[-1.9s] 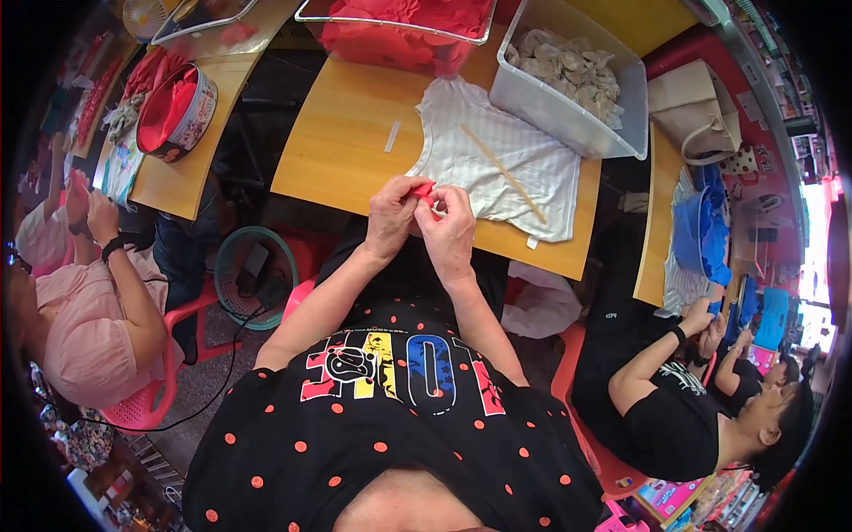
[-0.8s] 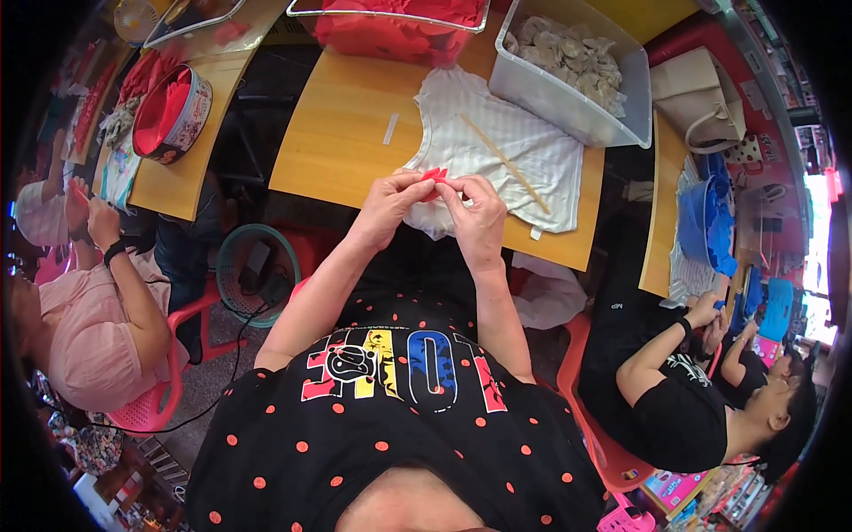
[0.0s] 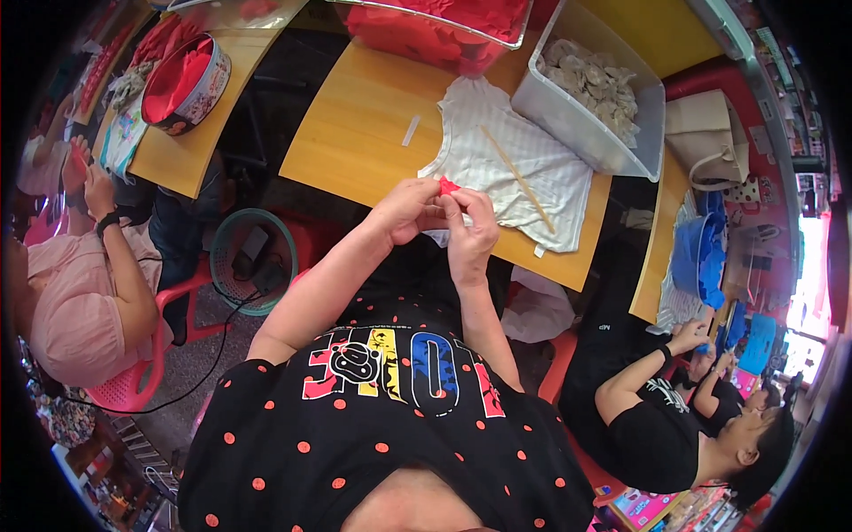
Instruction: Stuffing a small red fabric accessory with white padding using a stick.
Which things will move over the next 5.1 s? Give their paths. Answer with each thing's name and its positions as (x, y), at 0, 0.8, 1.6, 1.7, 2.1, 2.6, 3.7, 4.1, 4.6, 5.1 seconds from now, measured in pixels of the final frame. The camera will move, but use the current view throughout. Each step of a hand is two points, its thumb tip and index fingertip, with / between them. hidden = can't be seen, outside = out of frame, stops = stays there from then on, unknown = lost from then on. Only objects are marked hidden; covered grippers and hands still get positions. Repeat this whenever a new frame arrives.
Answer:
small red fabric piece: (447, 188) (450, 183) (441, 196) (442, 194) (433, 188) (429, 187) (415, 196) stops
left hand: (443, 183)/(450, 192) (433, 180)/(441, 182) (424, 192)/(440, 188) (431, 196)/(442, 190) (423, 185)/(426, 178) (424, 176)/(423, 169) (421, 190)/(418, 174) (422, 193)/(429, 175) (423, 193)/(428, 180) (420, 190)/(418, 178)
right hand: (447, 199)/(453, 194) (454, 193)/(447, 192) (466, 187)/(455, 194) (464, 187)/(453, 193) (454, 193)/(445, 195) (447, 200)/(446, 196) (425, 206)/(429, 197) (417, 207)/(422, 198) stops

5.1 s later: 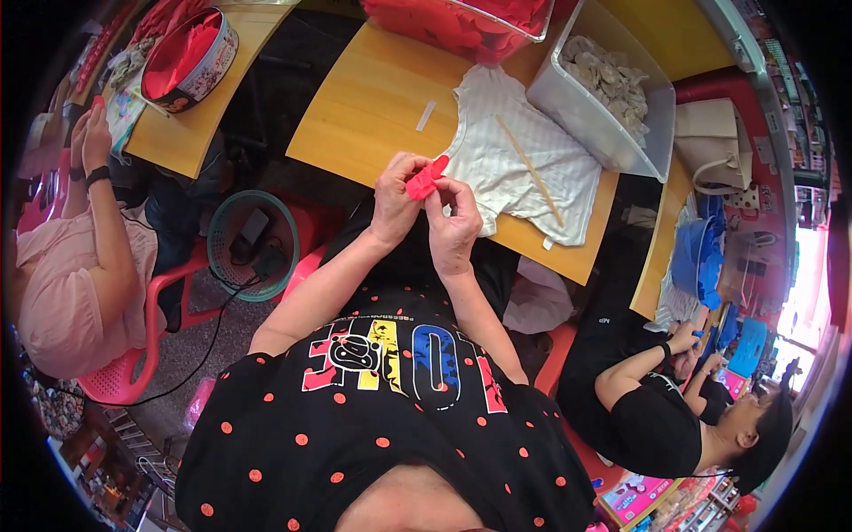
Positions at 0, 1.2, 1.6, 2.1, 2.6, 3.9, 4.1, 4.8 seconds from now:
small red fabric piece: (426, 178) (439, 187) (451, 189) (449, 172) (462, 167) (444, 175) (436, 169) (453, 180)
left hand: (432, 177)/(431, 164) (441, 188)/(442, 183) (443, 193)/(454, 198) (448, 180)/(454, 181) (452, 177)/(448, 181) (439, 166)/(445, 165) (432, 156)/(438, 157) (444, 175)/(446, 172)
right hand: (428, 191)/(438, 186) (455, 180)/(452, 172) (457, 182)/(452, 176) (464, 188)/(467, 185) (477, 187)/(473, 184) (468, 177)/(461, 176) (456, 179)/(450, 177) (467, 181)/(470, 170)

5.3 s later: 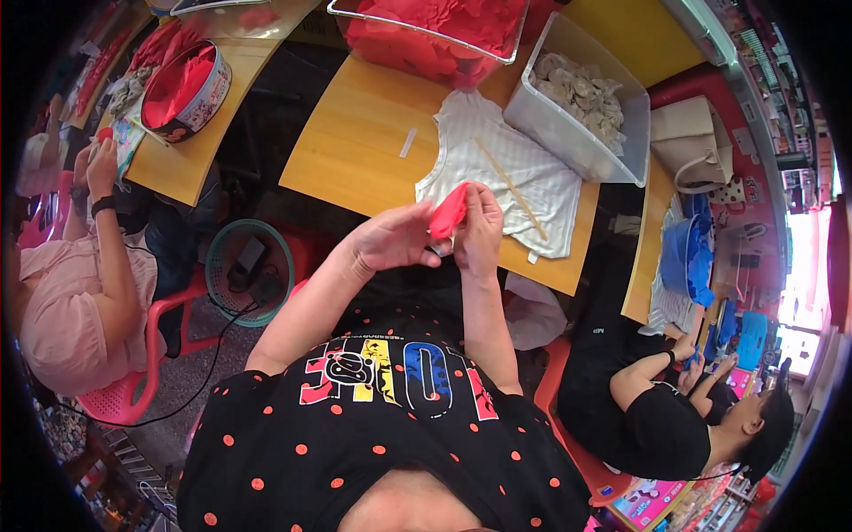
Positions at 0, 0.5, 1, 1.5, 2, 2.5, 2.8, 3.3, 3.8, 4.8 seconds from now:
small red fabric piece: (449, 211) (442, 209) (419, 189) (394, 170) (414, 183) (412, 183) (410, 186) (400, 185) (397, 181) (392, 182)
thin wooden stick: (511, 188) (511, 188) (505, 179) (470, 203) (448, 214) (438, 217) (436, 219) (433, 217) (415, 215) (419, 217)
left hand: (424, 197)/(452, 213) (426, 197)/(429, 194) (422, 181)/(428, 173) (378, 143)/(396, 146) (420, 174)/(428, 178) (417, 173)/(429, 182) (416, 178)/(428, 186) (398, 157)/(412, 156) (384, 148)/(403, 148) (388, 153)/(401, 151)
right hand: (477, 191)/(465, 187) (468, 186)/(472, 180) (510, 180)/(515, 171) (487, 215)/(484, 211) (455, 221)/(452, 217) (446, 223)/(438, 219) (445, 223)/(436, 222) (443, 222)/(433, 219) (424, 223)/(412, 226) (426, 225)/(414, 224)

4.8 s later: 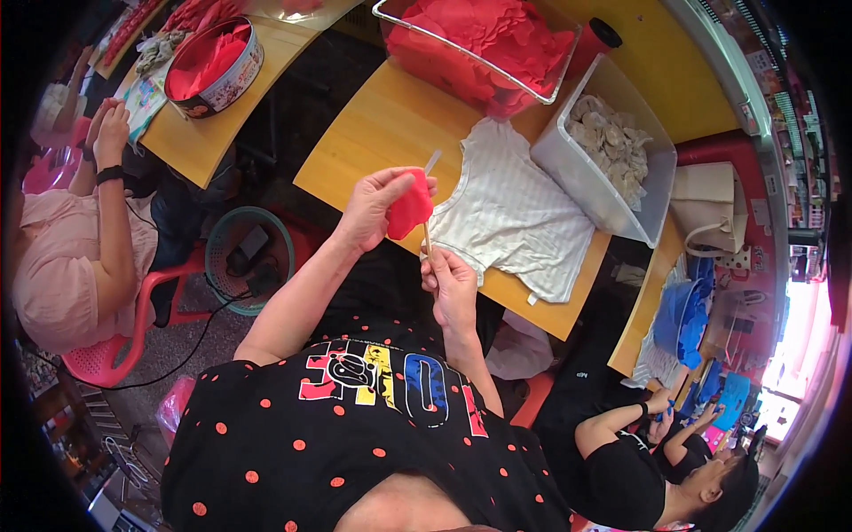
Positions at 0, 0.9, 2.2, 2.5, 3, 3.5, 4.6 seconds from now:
small red fabric piece: (409, 205) (407, 208) (410, 221) (434, 218) (419, 215) (410, 226) (406, 229)
thin wooden stick: (429, 243) (423, 247) (427, 260) (456, 249) (444, 251) (435, 258) (427, 261)
left hand: (410, 175)/(423, 174) (406, 180)/(417, 175) (421, 222)/(427, 215) (414, 255)/(427, 250) (418, 202)/(424, 179) (413, 210)/(418, 190) (411, 203)/(417, 211)
right hand: (435, 253)/(423, 248) (429, 257)/(416, 254) (433, 266)/(422, 264) (462, 259)/(453, 251) (451, 265)/(444, 256) (444, 267)/(435, 261) (434, 267)/(422, 263)

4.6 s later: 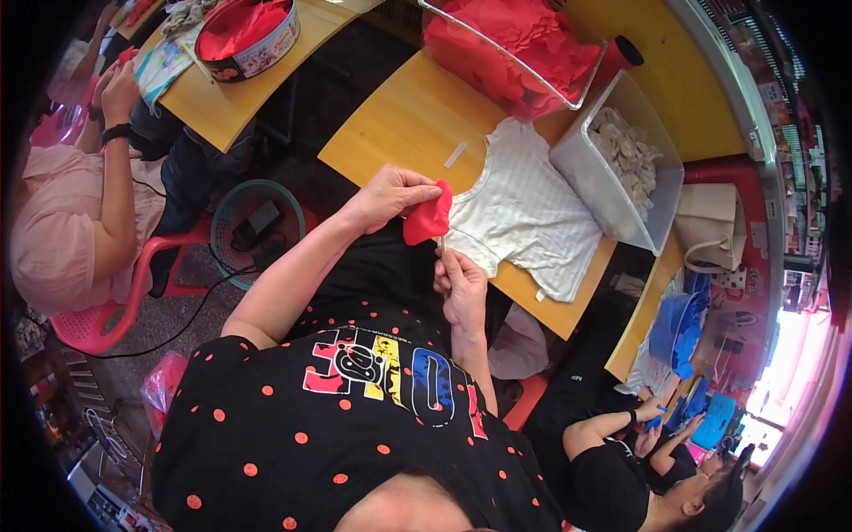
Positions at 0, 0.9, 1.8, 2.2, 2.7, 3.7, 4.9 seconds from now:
left hand: (435, 189)/(439, 198) (431, 193)/(436, 203) (418, 181)/(428, 187) (411, 171)/(422, 176) (423, 186)/(430, 186) (418, 177)/(433, 187) (429, 181)/(437, 182)

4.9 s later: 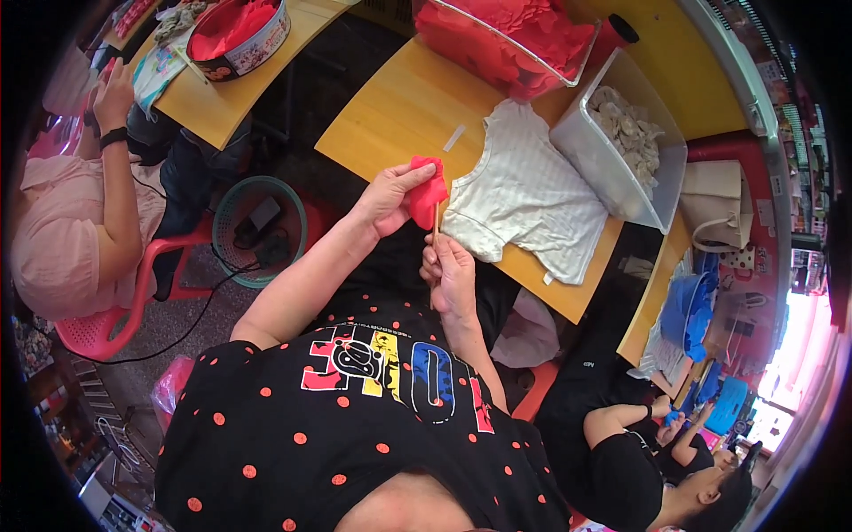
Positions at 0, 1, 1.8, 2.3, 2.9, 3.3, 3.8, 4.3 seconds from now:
small red fabric piece: (426, 193) (430, 200) (430, 203) (431, 203) (431, 194) (425, 184) (433, 206) (449, 205)
thin wooden stick: (435, 233) (436, 237) (436, 238) (436, 238) (438, 231) (457, 231) (469, 189) (482, 190)
left hand: (429, 165)/(437, 166) (427, 167)/(434, 173) (432, 171)/(437, 175) (434, 172)/(439, 175) (433, 154)/(440, 160) (418, 143)/(424, 150) (430, 161)/(435, 171) (438, 156)/(443, 163)
right hand: (441, 238)/(429, 240) (439, 239)/(425, 241) (440, 240)/(426, 242) (440, 239)/(426, 242) (444, 231)/(432, 235) (454, 240)/(448, 243) (450, 209)/(452, 195) (459, 206)/(460, 205)

